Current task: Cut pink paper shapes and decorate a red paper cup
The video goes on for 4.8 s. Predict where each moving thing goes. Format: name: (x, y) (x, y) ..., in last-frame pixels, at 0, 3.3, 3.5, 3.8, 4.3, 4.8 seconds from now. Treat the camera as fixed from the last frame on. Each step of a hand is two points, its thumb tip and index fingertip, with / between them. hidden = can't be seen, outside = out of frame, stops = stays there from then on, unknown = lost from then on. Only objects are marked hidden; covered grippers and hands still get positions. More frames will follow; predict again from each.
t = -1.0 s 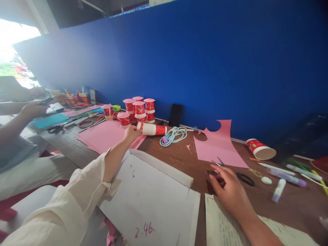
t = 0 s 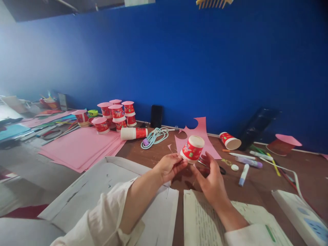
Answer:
red paper cup: (193, 150) (181, 166) stops
white glue stick cap: (235, 167) (235, 167) (235, 167) (234, 166) (221, 158) (212, 159)
left hand: (182, 156)/(184, 155) (175, 149)/(173, 142) (174, 148)/(172, 141) (175, 149)/(173, 141) (176, 149)/(175, 142) (183, 156)/(180, 144)
right hand: (193, 166)/(205, 151) (246, 168)/(247, 167) unknown

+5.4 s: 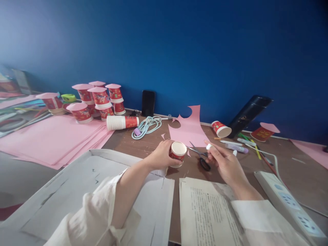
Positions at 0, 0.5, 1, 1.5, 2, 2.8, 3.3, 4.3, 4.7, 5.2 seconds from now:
red paper cup: (177, 154) (178, 152) (177, 151) (174, 144) (178, 149) (179, 150) (179, 151) (178, 150) (176, 150) (174, 150)
white glue stick cap: (209, 147) (196, 142) (190, 140) (205, 137) (213, 143) (221, 149) stops
white marker pen: (235, 153) (235, 153) (235, 153) (235, 153) (235, 153) (235, 153) (235, 153) (249, 171) (239, 168) (240, 167)
light blue marker cap: (231, 167) (231, 167) (231, 167) (231, 167) (231, 167) hidden hidden (247, 181) (240, 178) (241, 176)
left hand: (182, 162)/(180, 149) (183, 161)/(179, 148) (184, 159)/(179, 146) (181, 150)/(173, 137) (182, 157)/(176, 142) (183, 161)/(178, 143) (183, 164)/(178, 144) (183, 161)/(177, 143) (183, 162)/(176, 140) (185, 151)/(173, 129)
right hand: (210, 148)/(205, 142) (199, 140)/(199, 139) (191, 143)/(193, 139) (207, 136)/(207, 134) (228, 145)/(231, 141) (221, 143)/(226, 139) (205, 156)/(205, 153) (245, 168)/(249, 166) (241, 160)/(246, 161) (239, 153)/(233, 149)

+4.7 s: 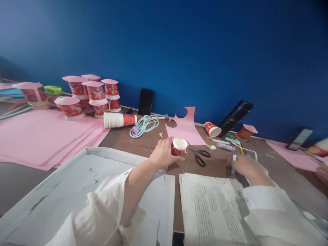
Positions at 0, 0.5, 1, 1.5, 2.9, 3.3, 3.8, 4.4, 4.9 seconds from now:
white glue stick cap: (213, 148) (213, 148) (211, 144) (209, 141) (176, 121) (186, 128) (190, 136) (196, 138) (224, 135)
purple glue stick: (228, 148) (225, 146) (220, 144) (218, 139) (198, 133) (196, 141) (195, 145) (200, 145) (214, 140)
left hand: (183, 159)/(175, 138) (185, 149)/(173, 128) (181, 143)/(170, 126) (183, 143)/(177, 129) (178, 121)/(177, 118) (188, 130)/(185, 128) (194, 140)/(188, 135) (196, 145)/(193, 132) (188, 126)/(186, 120)
right hand: (229, 157)/(233, 158) (227, 150)/(223, 147) (209, 145)/(217, 145) (208, 140)/(213, 135) (186, 137)/(189, 137) (184, 142)/(184, 144) (182, 148)/(185, 149) (185, 149)/(188, 151) (210, 138)/(206, 131)

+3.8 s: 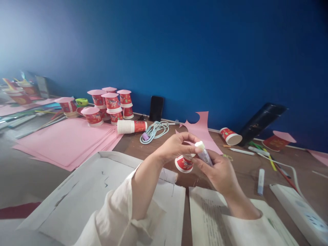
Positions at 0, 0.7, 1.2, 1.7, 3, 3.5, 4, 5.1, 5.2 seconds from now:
red paper cup: (184, 163) (184, 163) (184, 163) (184, 163) (184, 163) (184, 163) (193, 158) (190, 146) (190, 146)
white glue stick cap: (199, 146) (206, 149) (240, 147) (250, 148) (246, 147) stops
purple glue stick: (204, 156) (209, 158) (227, 154) (241, 153) (238, 153) stops
white marker pen: (261, 180) (261, 180) (261, 180) hidden hidden hidden (272, 154) (220, 148) (223, 148)
light blue marker cap: (260, 190) (260, 190) (260, 190) hidden hidden hidden (242, 156) (200, 150) (204, 151)
left hand: (204, 151)/(198, 144) (207, 156)/(204, 140) (197, 135)/(195, 127) (172, 132)/(174, 130) (172, 133)/(172, 137) (177, 135)/(176, 143) (193, 166)/(190, 153) (190, 145)/(180, 133) (197, 151)/(191, 146)
right hand: (191, 158)/(196, 159) (194, 160)/(198, 162) (224, 149)/(220, 140) (240, 147)/(244, 146) (242, 159)/(254, 151) unknown

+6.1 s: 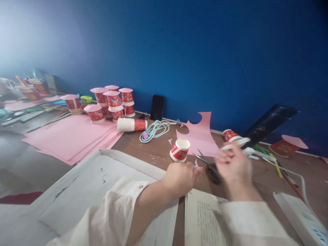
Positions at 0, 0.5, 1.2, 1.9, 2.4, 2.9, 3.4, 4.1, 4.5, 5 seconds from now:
red paper cup: (180, 150) (180, 150) (193, 144) (195, 141) (194, 143) (199, 145) (189, 138) (203, 146) (187, 139) (184, 137)
white marker pen: (236, 144) (212, 153) (212, 146) (213, 148) (215, 149) (218, 152) (216, 152) (222, 154) (219, 154) (201, 160)
light blue marker cap: (196, 165) (196, 170) (195, 177) stops
left hand: (201, 167)/(191, 171) (199, 180)/(195, 174) (172, 138)/(175, 145) (188, 150)/(191, 150) (185, 148)/(187, 149) (190, 151)/(192, 152) (185, 149)/(188, 148) (194, 149)/(197, 153) (185, 147)/(187, 147) (184, 147)/(184, 146)
right hand: (226, 141)/(222, 152) (198, 146)/(201, 143) (202, 142)/(206, 135) (203, 143)/(207, 135) (204, 143)/(205, 135) (208, 142)/(203, 140) (203, 148)/(214, 138) (214, 143)/(209, 138) (210, 147)/(214, 136) (192, 154)/(190, 147)

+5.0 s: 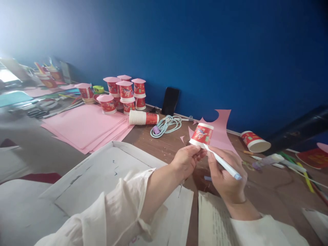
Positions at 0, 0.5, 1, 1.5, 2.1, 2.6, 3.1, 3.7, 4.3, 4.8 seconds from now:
white marker pen: (223, 163) (224, 162) (225, 162) (224, 162) (226, 161) (226, 162) (225, 163) (224, 164) (231, 165) (225, 164)
right hand: (211, 155)/(209, 147) (211, 154)/(211, 147) (211, 153)/(212, 146) (211, 153)/(211, 146) (212, 153)/(211, 147) (212, 153)/(211, 148) (212, 154)/(210, 149) (210, 154)/(208, 151) (216, 155)/(217, 148) (214, 154)/(215, 143)

